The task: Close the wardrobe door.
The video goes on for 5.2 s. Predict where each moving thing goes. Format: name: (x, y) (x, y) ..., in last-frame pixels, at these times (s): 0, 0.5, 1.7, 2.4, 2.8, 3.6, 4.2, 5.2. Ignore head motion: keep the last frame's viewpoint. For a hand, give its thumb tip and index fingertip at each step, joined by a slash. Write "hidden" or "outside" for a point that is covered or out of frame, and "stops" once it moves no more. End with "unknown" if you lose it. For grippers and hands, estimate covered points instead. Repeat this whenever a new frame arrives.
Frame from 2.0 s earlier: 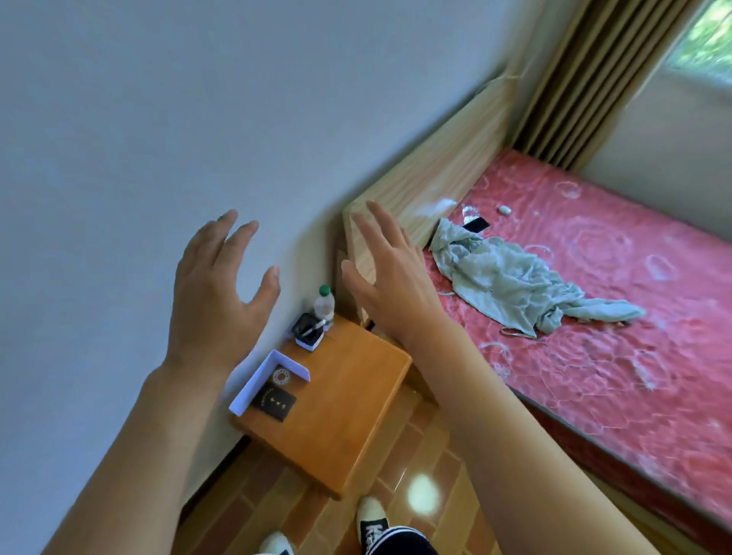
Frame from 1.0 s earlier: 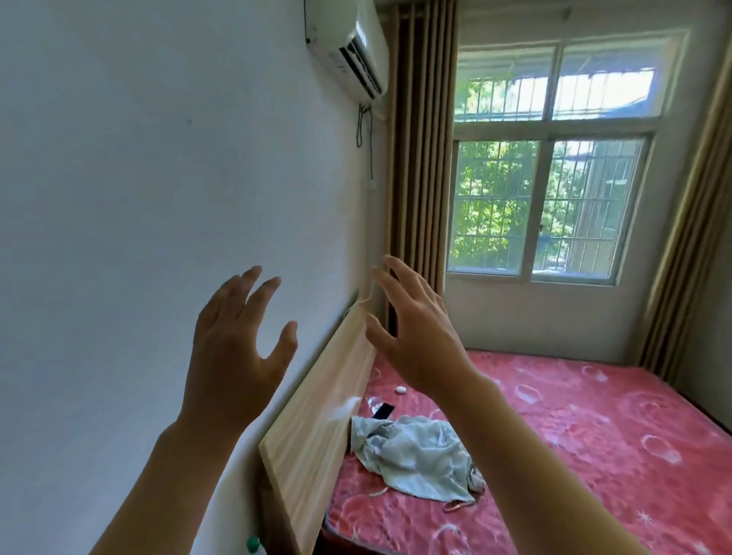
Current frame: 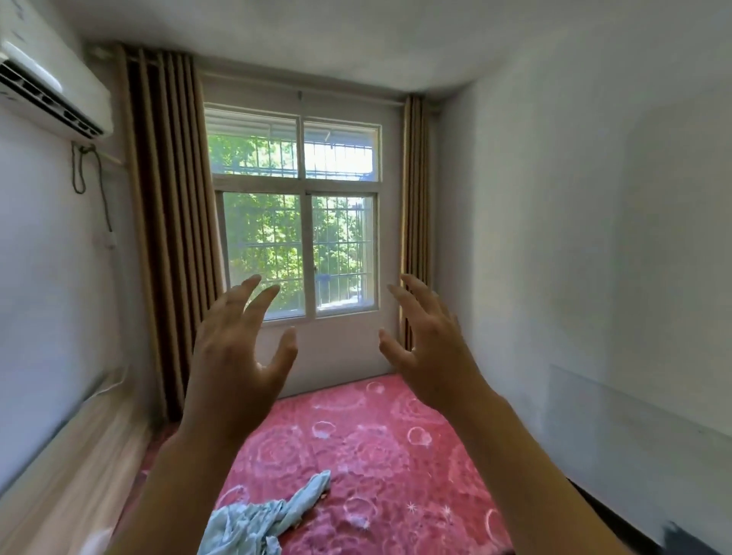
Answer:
left hand: (291, 331)/(274, 288) (396, 324)/(387, 278) outside outside outside outside outside outside
right hand: (381, 331)/(390, 284) (489, 332)/(503, 285) outside outside outside outside outside outside

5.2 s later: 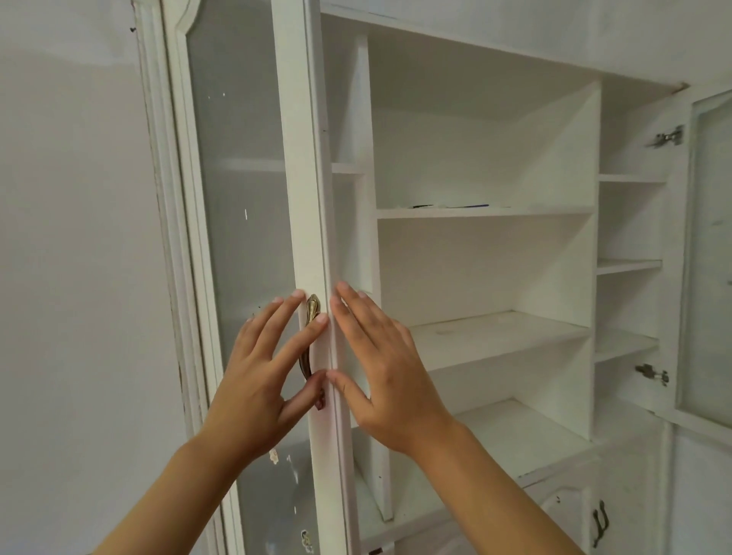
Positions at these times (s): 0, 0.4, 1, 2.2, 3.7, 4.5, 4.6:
white glass-panel cabinet door: (257, 269) (286, 266) (303, 271) (320, 269) (319, 271) (351, 280) (351, 280)
left hand: (329, 371)/(321, 314) (364, 351)/(361, 302) (381, 331)/(381, 292) (379, 313)/(377, 282) (377, 310)/(370, 282) (430, 315)/(424, 288) (452, 314)/(446, 288)
right hand: (330, 363)/(341, 295) (372, 359)/(382, 306) (389, 351)/(397, 305) (389, 331)/(391, 302) (384, 325)/(387, 294) (460, 321)/(463, 288) (485, 319)/(488, 285)

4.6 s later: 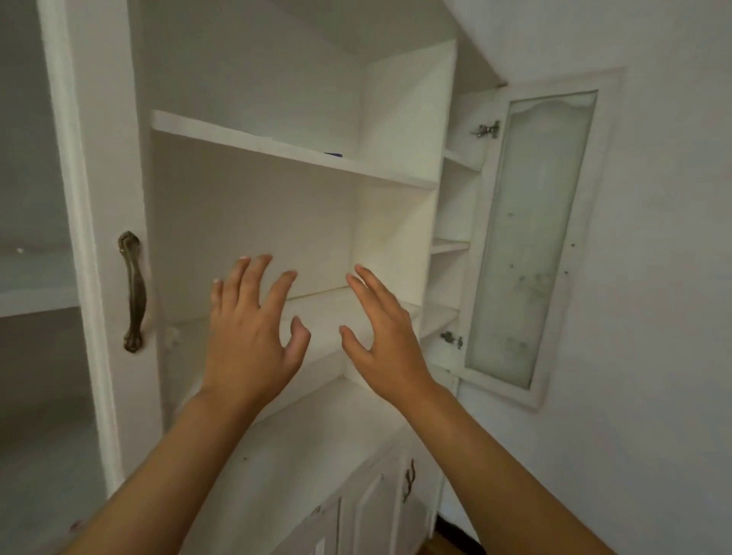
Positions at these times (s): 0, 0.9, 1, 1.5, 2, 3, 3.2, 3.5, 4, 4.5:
left hand: (296, 319)/(286, 274) (575, 293)/(561, 260) (591, 292)/(573, 261) (570, 278)/(561, 253) (531, 266)/(524, 247) (560, 262)/(550, 243) (573, 265)/(561, 245) (586, 270)/(566, 247) (581, 276)/(568, 248) (577, 280)/(565, 250)
right hand: (344, 324)/(351, 273) (609, 302)/(619, 263) (620, 301)/(631, 264) (598, 286)/(609, 258) (565, 273)/(574, 250) (583, 253)/(591, 234) (586, 252)/(594, 234) (582, 250)/(591, 232) (582, 251)/(586, 234) (578, 253)/(584, 235)

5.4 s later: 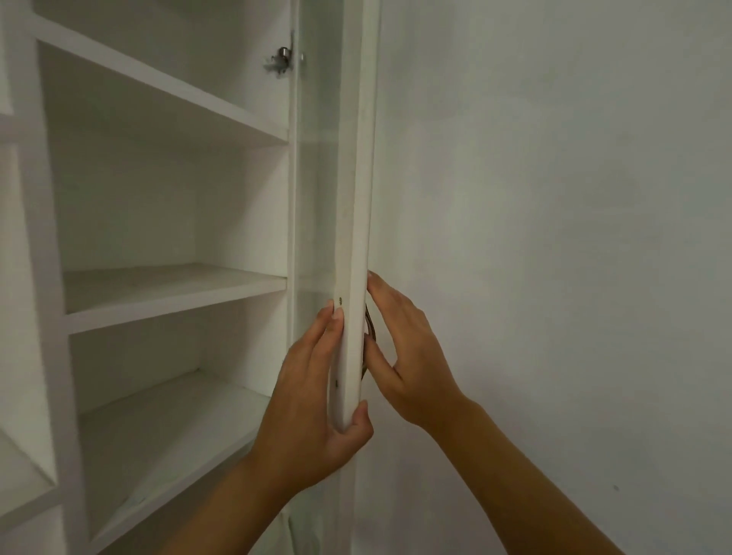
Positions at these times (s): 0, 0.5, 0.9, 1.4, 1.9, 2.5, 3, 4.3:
white glass-panel cabinet door: (324, 280) (271, 254) (248, 244) (236, 245) (220, 246) (220, 252) stops
left hand: (380, 404)/(344, 312) (242, 408)/(217, 325) (188, 406)/(145, 318) (141, 401)/(110, 323) (110, 392)/(79, 321) (107, 393)/(85, 328) (112, 395)/(83, 328) (102, 391)/(71, 326)
right hand: (362, 329)/(367, 278) (241, 333)/(248, 271) (188, 333)/(199, 265) (143, 334)/(146, 267) (104, 327)/(110, 264) (100, 325)/(108, 261) (96, 326)/(104, 260) (86, 323)/(93, 259)

